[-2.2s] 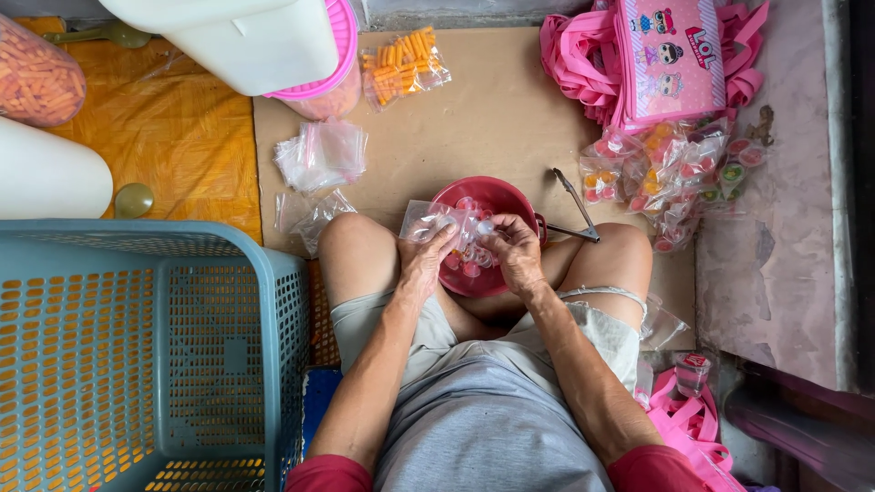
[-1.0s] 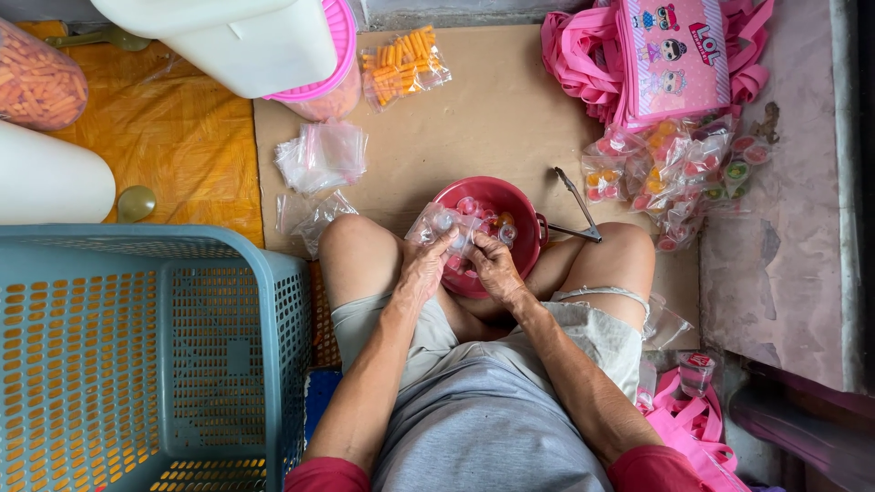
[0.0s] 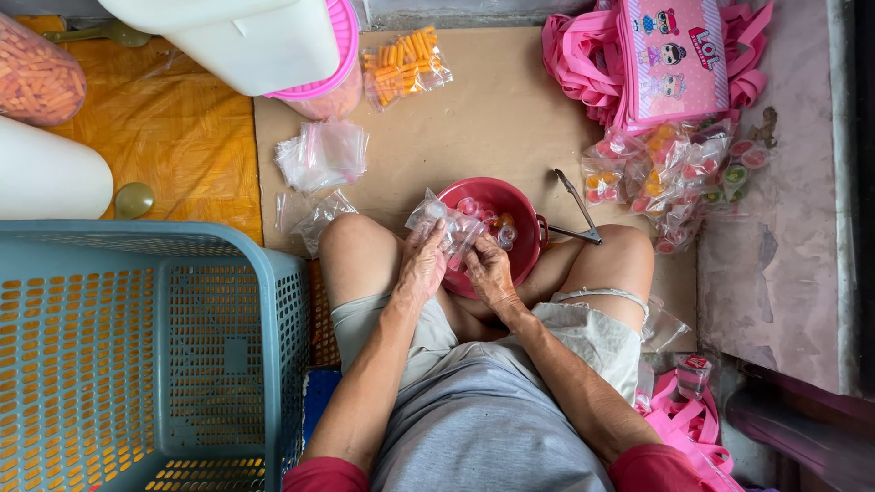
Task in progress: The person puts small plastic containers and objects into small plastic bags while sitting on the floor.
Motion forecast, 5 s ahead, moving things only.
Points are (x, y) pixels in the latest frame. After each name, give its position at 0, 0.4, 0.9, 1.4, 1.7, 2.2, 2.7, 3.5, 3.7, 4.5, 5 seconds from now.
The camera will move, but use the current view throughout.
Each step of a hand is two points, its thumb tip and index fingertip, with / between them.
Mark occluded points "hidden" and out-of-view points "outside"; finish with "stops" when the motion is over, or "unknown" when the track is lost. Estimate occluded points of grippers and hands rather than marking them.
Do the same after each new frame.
whitish jelly cup: (433, 210) (434, 212) (437, 214) (419, 213) (417, 215) (417, 216) (418, 218) (422, 217) (424, 217) (417, 218) (415, 216)
red jelly cup: hidden hidden hidden hidden hidden hidden (490, 231) (465, 227) (463, 228) (440, 217) (438, 216)
left hand: (440, 223)/(437, 215) (456, 229)/(445, 212) (460, 229)/(452, 216) (444, 222)/(435, 206) (442, 217)/(431, 204) (452, 224)/(434, 209) (456, 226)/(435, 216) (451, 221)/(439, 212) (451, 225)/(439, 215) (445, 220)/(437, 216) (443, 217)/(436, 213)
right hand: (467, 246)/(459, 244) (467, 250)/(457, 229) (464, 251)/(456, 229) (487, 228)/(477, 223) (476, 261)/(475, 253) (461, 281)/(458, 270) (484, 241)/(498, 224) (474, 239)/(478, 236) (477, 241)/(472, 237) (455, 272)/(464, 262) (459, 277)/(457, 265)

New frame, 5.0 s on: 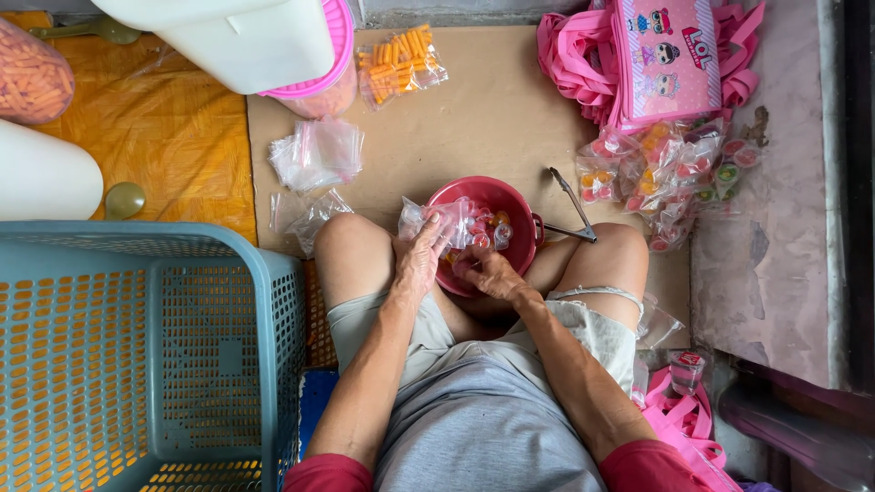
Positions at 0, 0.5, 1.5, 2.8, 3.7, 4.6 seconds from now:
small clear zip bag: (436, 221) (438, 225) (449, 228) (474, 255) (474, 258) (476, 265)
pink jelly cup: (465, 268) (478, 233) (471, 233) hidden hidden hidden
left hand: (440, 216)/(433, 211) (445, 216)/(434, 212) (438, 216)/(439, 209) (461, 240)/(463, 245) (471, 244)/(474, 247) (476, 250)/(478, 254)
right hand: (456, 275)/(454, 263) (464, 243)/(475, 228) (466, 238)/(467, 244) (494, 242)/(505, 234) (487, 246)/(496, 234) (482, 250)/(494, 239)

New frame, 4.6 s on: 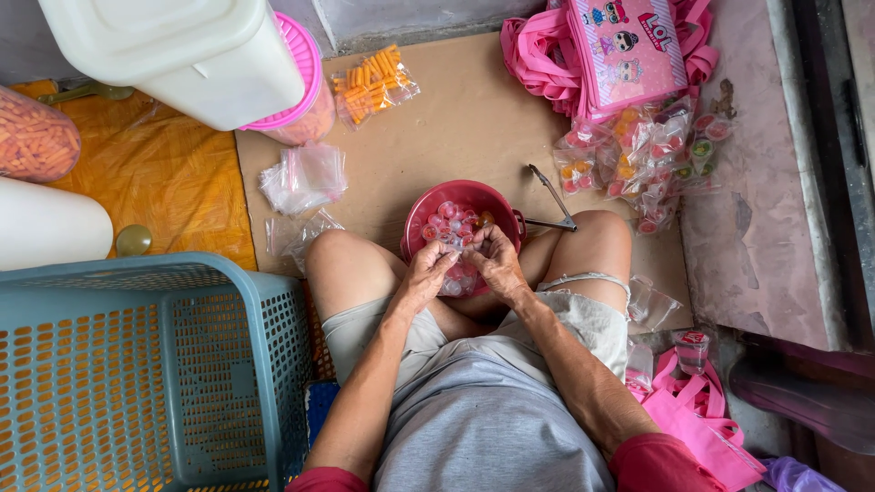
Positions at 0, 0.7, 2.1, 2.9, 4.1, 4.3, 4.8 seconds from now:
small clear zip bag: (459, 268) (458, 266) (457, 260) (634, 135) (642, 128) stops
left hand: (457, 253)/(459, 256) (460, 259)/(458, 257) (455, 245)/(452, 239) (443, 233)/(438, 231) (323, 181)/(324, 181) (334, 178)/(322, 181) (326, 175)/(320, 176)
right hand: (464, 252)/(475, 240) (464, 257)/(475, 243) (459, 262)/(468, 243) (636, 166)/(636, 168) (511, 280)/(513, 260) (509, 284)/(512, 264) (504, 286)/(512, 267)

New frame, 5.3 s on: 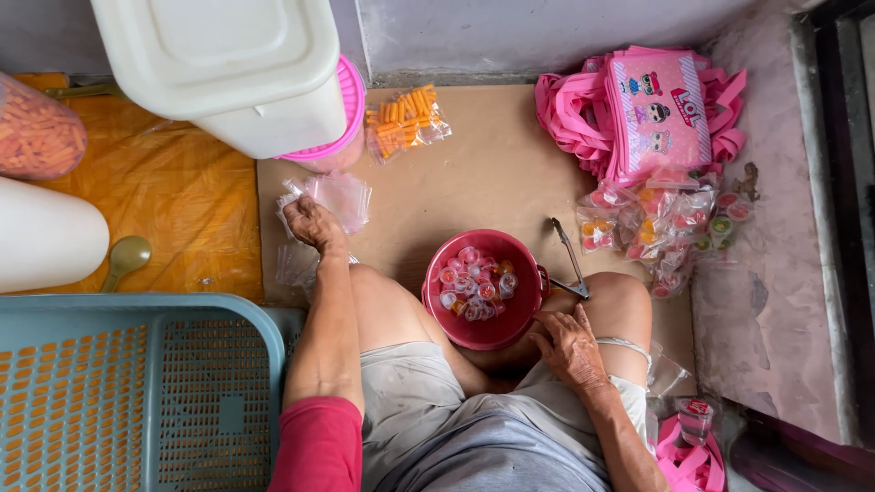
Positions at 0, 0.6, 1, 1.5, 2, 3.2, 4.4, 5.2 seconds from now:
small clear zip bag: (293, 208) (472, 295) (477, 303) (468, 294) (449, 291) (443, 281) (429, 275) (447, 278)
orange jelly cup: hidden hidden hidden hidden hidden (489, 294) (450, 276) (456, 281)
left hand: (303, 198)/(307, 199) (427, 269)/(457, 284) (502, 313)/(487, 299) (491, 305)/(478, 295) (460, 287)/(450, 286) (456, 278)/(440, 274) (446, 273)/(444, 264) (465, 282)/(456, 275)
right hand: (528, 335)/(536, 316) (500, 296)/(506, 280) (502, 297)/(510, 293) (488, 308)/(492, 303) (506, 310)/(490, 300) (484, 306)/(496, 286) (502, 303)/(502, 305) (480, 307)/(489, 287)

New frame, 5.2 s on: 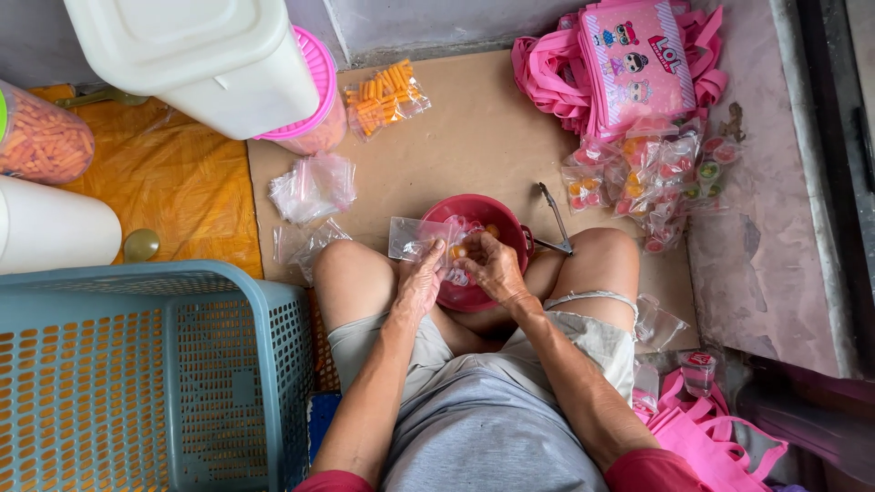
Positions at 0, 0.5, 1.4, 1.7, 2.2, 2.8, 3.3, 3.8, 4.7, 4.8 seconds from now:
small clear zip bag: (425, 242) (436, 243) (429, 255) (425, 247) (429, 249) (431, 249) (430, 250) (436, 251) stops
orange jelly cup: (435, 245) (435, 238) (403, 242) (402, 237) (406, 241) (408, 240) (408, 239) (413, 240) stops
orange jelly cup: (457, 253) (439, 249) hidden hidden (413, 251) (414, 251) hidden hidden hidden hidden
red jelly cup: hidden hidden hidden hidden (487, 241) (462, 248) (444, 250) stops
left hand: (442, 244)/(435, 240) (446, 245)/(444, 240) (425, 242)/(418, 232) (419, 235)/(414, 230) (439, 244)/(421, 236) (444, 244)/(424, 236) (433, 237)/(420, 235) (429, 242)/(420, 241) (436, 242)/(426, 238) (437, 241)/(428, 237)
right hand: (454, 263)/(462, 244) (448, 257)/(453, 255) (475, 282)/(486, 276) (469, 283)/(482, 266) (480, 252)/(493, 237) (456, 256)/(467, 241) (457, 256)/(457, 249) (460, 261)/(456, 260) (459, 273)/(446, 276) (461, 270)/(446, 271)

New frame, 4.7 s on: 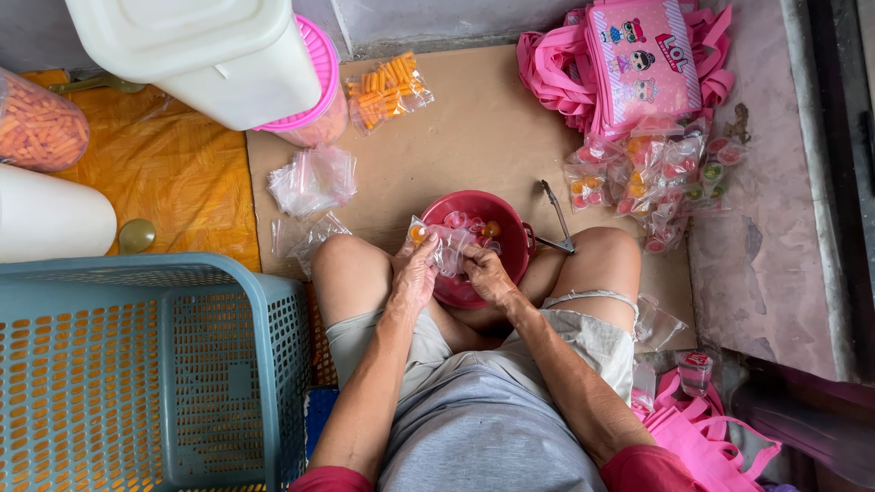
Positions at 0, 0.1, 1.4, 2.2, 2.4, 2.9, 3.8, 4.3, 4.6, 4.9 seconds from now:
small clear zip bag: (440, 246) (443, 246) (441, 242) (436, 242) (437, 241) (441, 241) (450, 232) (462, 254) stops
orange jelly cup: (417, 232) (420, 232) (416, 233) (411, 234) (413, 233) (416, 231) (423, 233) (449, 275) stops
red jelly cup: (442, 246) (443, 245) (434, 236) (429, 234) (432, 233) (433, 232) (442, 229) hidden hidden hidden
left hand: (437, 235)/(427, 231) (437, 235)/(428, 231) (450, 245)/(427, 230) (447, 236)/(422, 234) (454, 240)/(424, 233) (444, 237)/(424, 230) (446, 237)/(426, 230) (461, 243)/(458, 248) stops
right hand: (460, 268)/(447, 270) (462, 265)/(447, 266) (483, 266)/(484, 267) (460, 252)/(459, 238) (459, 253)/(458, 241) (466, 254)/(457, 253) (470, 242)/(472, 242) (480, 249)/(487, 234) stops

